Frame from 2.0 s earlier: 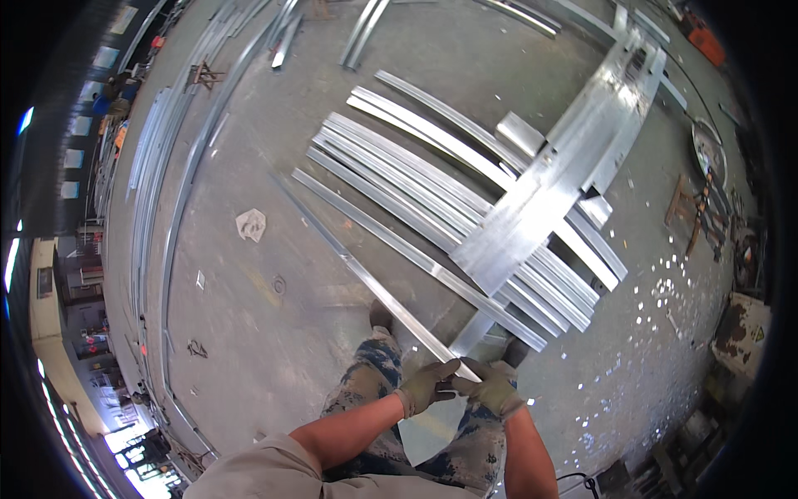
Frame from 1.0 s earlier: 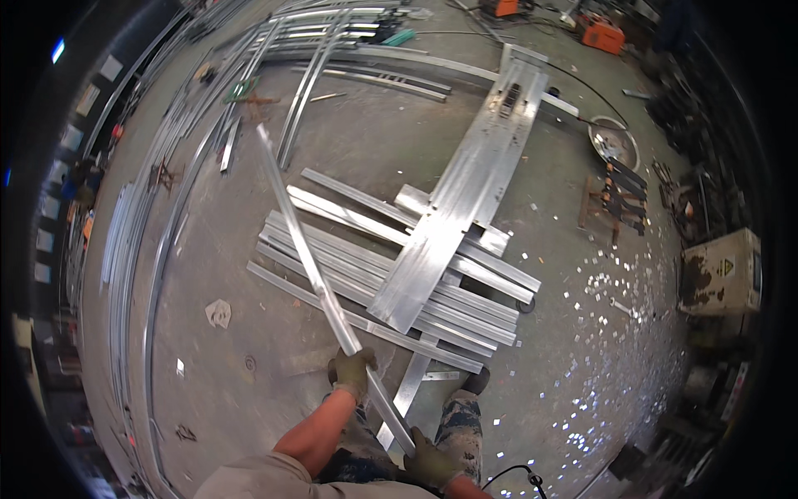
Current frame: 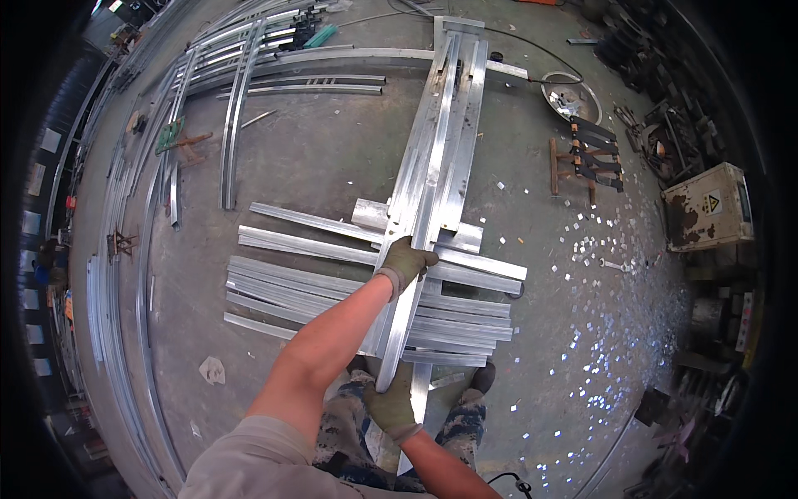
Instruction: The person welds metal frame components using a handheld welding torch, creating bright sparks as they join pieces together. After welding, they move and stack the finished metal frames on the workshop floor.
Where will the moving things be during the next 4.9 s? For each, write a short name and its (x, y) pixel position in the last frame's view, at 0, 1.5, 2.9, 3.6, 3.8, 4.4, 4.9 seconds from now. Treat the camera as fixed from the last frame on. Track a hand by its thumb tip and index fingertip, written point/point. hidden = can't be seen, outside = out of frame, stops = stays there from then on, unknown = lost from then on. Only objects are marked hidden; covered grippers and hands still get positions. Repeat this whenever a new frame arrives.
left hand: (434, 258)/(422, 246) (337, 363)/(333, 360) (392, 422)/(394, 421) (385, 476)/(386, 469) (389, 486)/(391, 480) (378, 476)/(383, 475) (453, 485)/(451, 477)
right hand: (370, 383)/(389, 361) (382, 311)/(403, 307) (600, 438)/(598, 442) (621, 366)/(616, 370) (626, 381)/(622, 382) (644, 407)/(639, 407) (619, 396)/(614, 394)

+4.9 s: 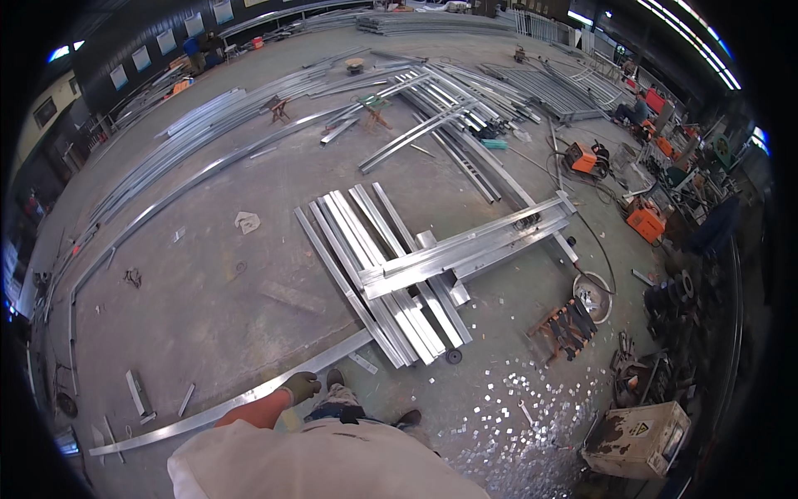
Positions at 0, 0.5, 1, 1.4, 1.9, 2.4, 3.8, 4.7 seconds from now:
left hand: (318, 383)/(318, 384) (307, 415)/(312, 418) (293, 451)/(305, 457) (315, 482)/(318, 479) outside outside outside outside
right hand: (459, 478)/(456, 477) (489, 428)/(486, 428) (441, 382)/(449, 387) (391, 362)/(400, 366) (355, 377)/(364, 379) (319, 394)/(318, 384) (167, 382)/(171, 382) (120, 378)/(124, 378)

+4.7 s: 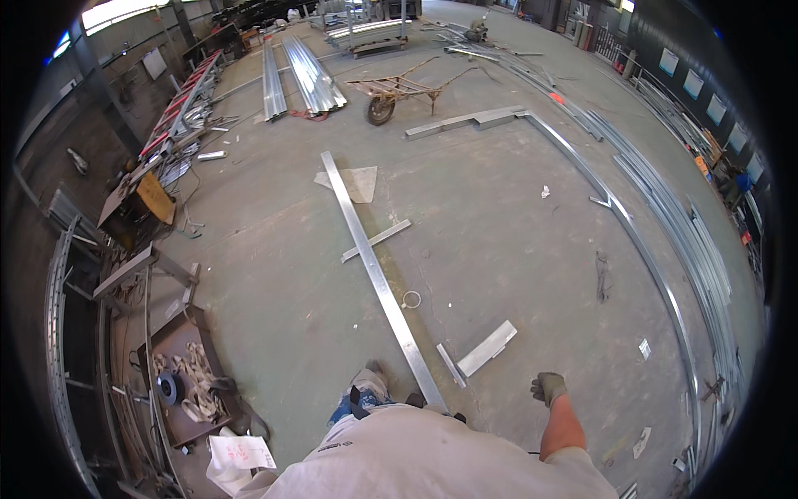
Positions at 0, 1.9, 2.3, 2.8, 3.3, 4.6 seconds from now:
left hand: (328, 441)/(329, 442) (424, 179)/(422, 181) (442, 108)/(442, 113) (450, 85)/(449, 87) (455, 86)/(455, 90) (468, 96)/(472, 103)
right hand: (539, 375)/(536, 374) (541, 177)/(540, 182) (528, 200)/(530, 203) (523, 104)/(522, 106) (526, 86)/(526, 90) (524, 60)/(525, 63)

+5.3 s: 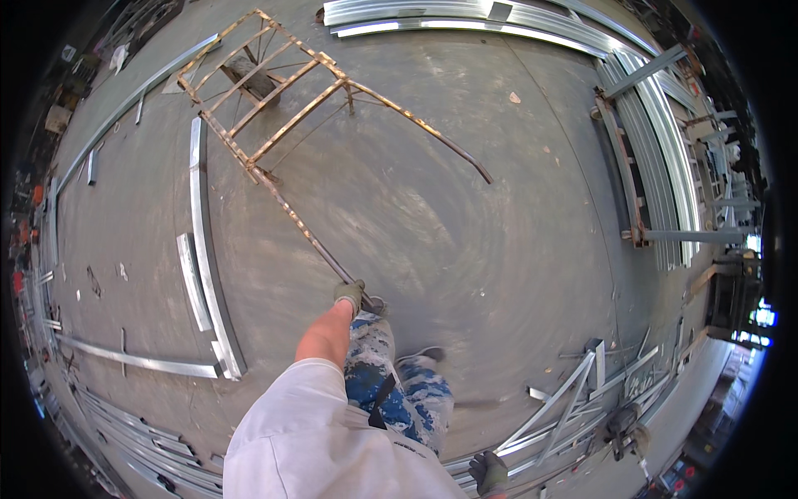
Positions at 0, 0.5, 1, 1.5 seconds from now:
rusty wheelbarrow frame: (282, 106) (294, 96) (317, 99) (404, 38)
left hand: (361, 279)/(357, 282) (361, 288)/(360, 293) (382, 310)/(387, 320) (554, 137)/(551, 137)
right hand: (489, 453)/(485, 452) (560, 440)/(553, 443) (606, 408)/(596, 411) (636, 344)/(625, 347)

